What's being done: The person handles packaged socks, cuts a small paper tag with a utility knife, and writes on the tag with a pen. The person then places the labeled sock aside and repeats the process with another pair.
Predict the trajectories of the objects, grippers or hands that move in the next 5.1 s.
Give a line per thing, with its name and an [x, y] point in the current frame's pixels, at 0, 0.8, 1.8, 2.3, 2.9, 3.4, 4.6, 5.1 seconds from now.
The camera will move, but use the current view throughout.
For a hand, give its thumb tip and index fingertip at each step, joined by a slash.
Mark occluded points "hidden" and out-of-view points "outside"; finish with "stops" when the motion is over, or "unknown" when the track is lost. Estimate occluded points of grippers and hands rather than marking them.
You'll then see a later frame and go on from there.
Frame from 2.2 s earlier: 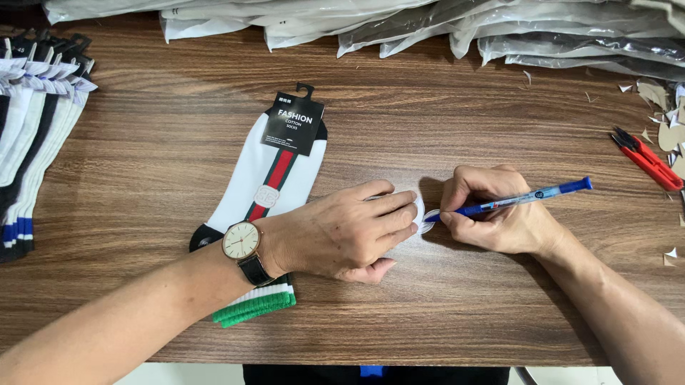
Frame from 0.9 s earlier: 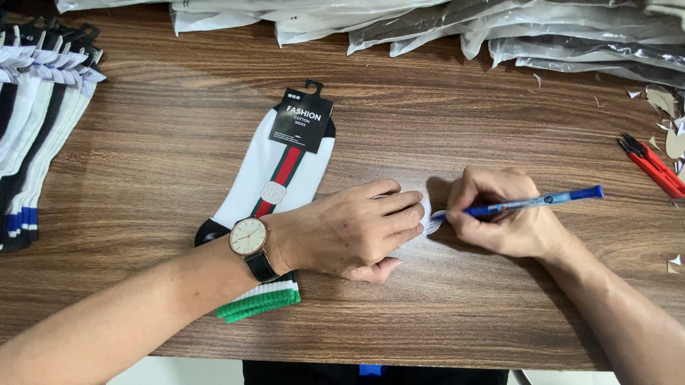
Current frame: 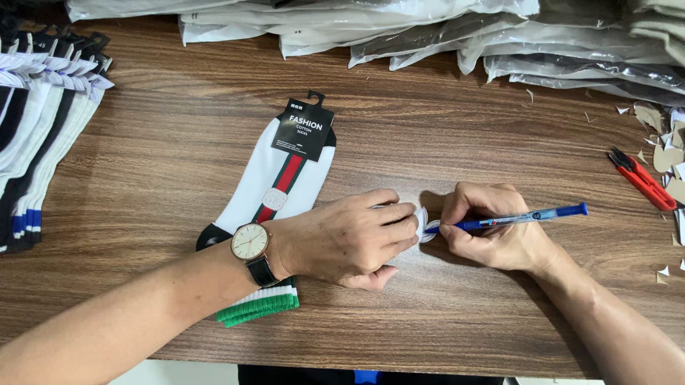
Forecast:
left hand: [390, 275]/[402, 240] [392, 275]/[399, 242] [396, 268]/[392, 238] [396, 270]/[394, 239] [393, 271]/[395, 243] [392, 269]/[385, 246] stops

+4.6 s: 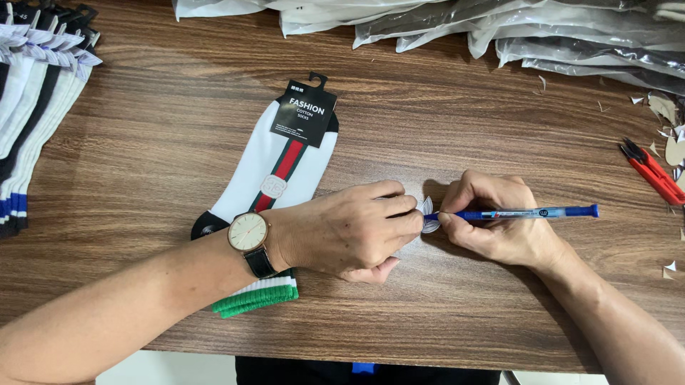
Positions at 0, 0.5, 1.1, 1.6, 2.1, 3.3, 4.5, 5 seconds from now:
blue ballpoint pen: [512, 214] [514, 217] [510, 218] [519, 212] [514, 214] [537, 191] [522, 200] [530, 193]
left hand: [393, 263]/[387, 244] [393, 263]/[387, 241] [392, 261]/[392, 239] [390, 260]/[399, 234] [390, 259]/[385, 243] [392, 255]/[414, 226] [390, 259]/[415, 231] [390, 259]/[416, 233]
right hand: [445, 221]/[457, 218] [449, 228]/[460, 226] [444, 226]/[455, 224] [450, 224]/[465, 223] [450, 223]/[463, 223] [469, 200]/[484, 199] [456, 204]/[468, 205] [463, 203]/[472, 203]

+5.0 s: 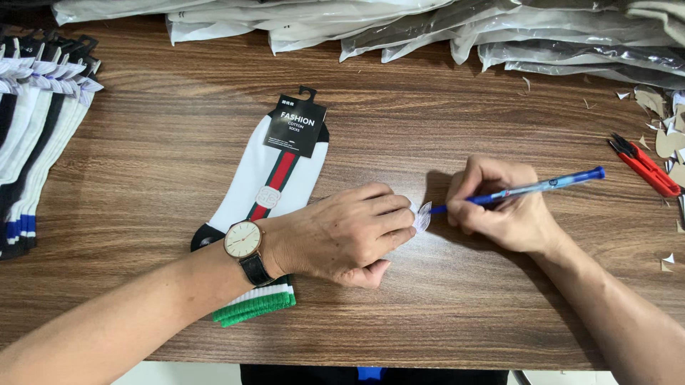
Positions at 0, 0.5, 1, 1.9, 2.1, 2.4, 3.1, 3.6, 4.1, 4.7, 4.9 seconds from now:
blue ballpoint pen: [517, 191] [505, 200] [505, 203] stops
left hand: [384, 263]/[407, 236] [382, 260]/[407, 235] [382, 257]/[406, 231] [384, 257]/[406, 231] [383, 257]/[407, 231] [383, 259]/[408, 231] [382, 263]/[399, 236] [383, 262]/[393, 237] [383, 259]/[394, 235] [383, 262]/[390, 236] [383, 261]/[389, 238]
right hand: [453, 205]/[462, 205] [445, 211]/[454, 209] [443, 214]/[454, 212] [442, 214]/[453, 213] [442, 213]/[453, 212] [442, 213]/[456, 214] [443, 216]/[455, 214] [444, 219]/[457, 217] [441, 214]/[455, 214] [443, 223]/[454, 221] [442, 224]/[455, 221]

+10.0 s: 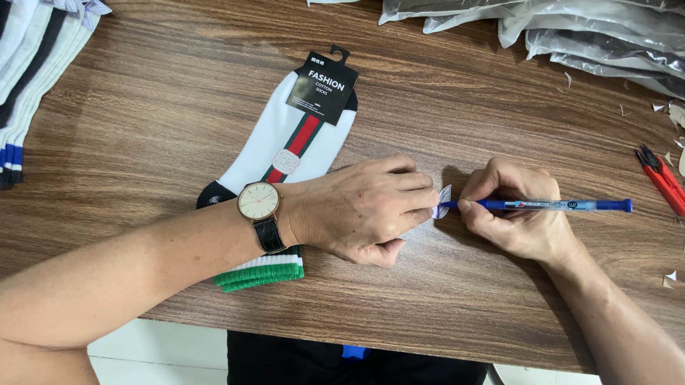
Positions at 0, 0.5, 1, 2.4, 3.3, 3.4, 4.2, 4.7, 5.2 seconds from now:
blue ballpoint pen: [536, 204] [535, 203] [536, 204] [509, 208] [535, 212] stops
left hand: [396, 246]/[413, 222] [398, 247]/[415, 221] [397, 246]/[413, 223] [398, 250]/[385, 229] [399, 250]/[393, 223] [404, 243]/[398, 216] [394, 227]/[378, 220] stops
right hand: [463, 206]/[478, 206] [461, 203]/[476, 203] [462, 203]/[477, 204] [468, 204]/[482, 201] [464, 214]/[475, 210] [462, 213]/[473, 212] [463, 221]/[476, 220] [464, 209]/[478, 209] [461, 207]/[475, 206]

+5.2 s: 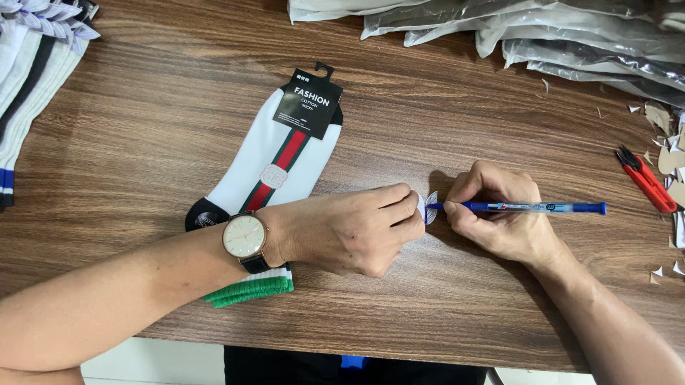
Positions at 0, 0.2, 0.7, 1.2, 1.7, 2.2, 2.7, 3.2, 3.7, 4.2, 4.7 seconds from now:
blue ballpoint pen: [517, 207] [516, 207] [517, 205] [515, 207] [515, 207] [514, 211] [535, 199] [509, 177] stops
small white paper tag: [428, 207] [428, 207] [428, 207] [427, 207] [428, 207] [427, 207] [432, 213] [437, 229] [403, 194] [370, 160] [337, 126]
left hand: [384, 230]/[369, 224] [383, 229]/[369, 222] [387, 232]/[370, 226] [386, 229]/[371, 222] [384, 228]/[372, 222] [382, 229]/[365, 224] [382, 227]/[364, 225] [385, 136]/[376, 139] [322, 136]/[309, 122] [316, 123]/[300, 127] [327, 121]/[319, 114]
right hand: [448, 208]/[462, 207] [448, 207]/[461, 207] [449, 208]/[463, 207] [447, 208]/[463, 207] [448, 210]/[462, 209] [448, 221]/[462, 221] [473, 178]/[485, 171] [447, 248]/[438, 216] [468, 170]/[463, 180] [371, 122]/[360, 103] [352, 134]/[345, 105]

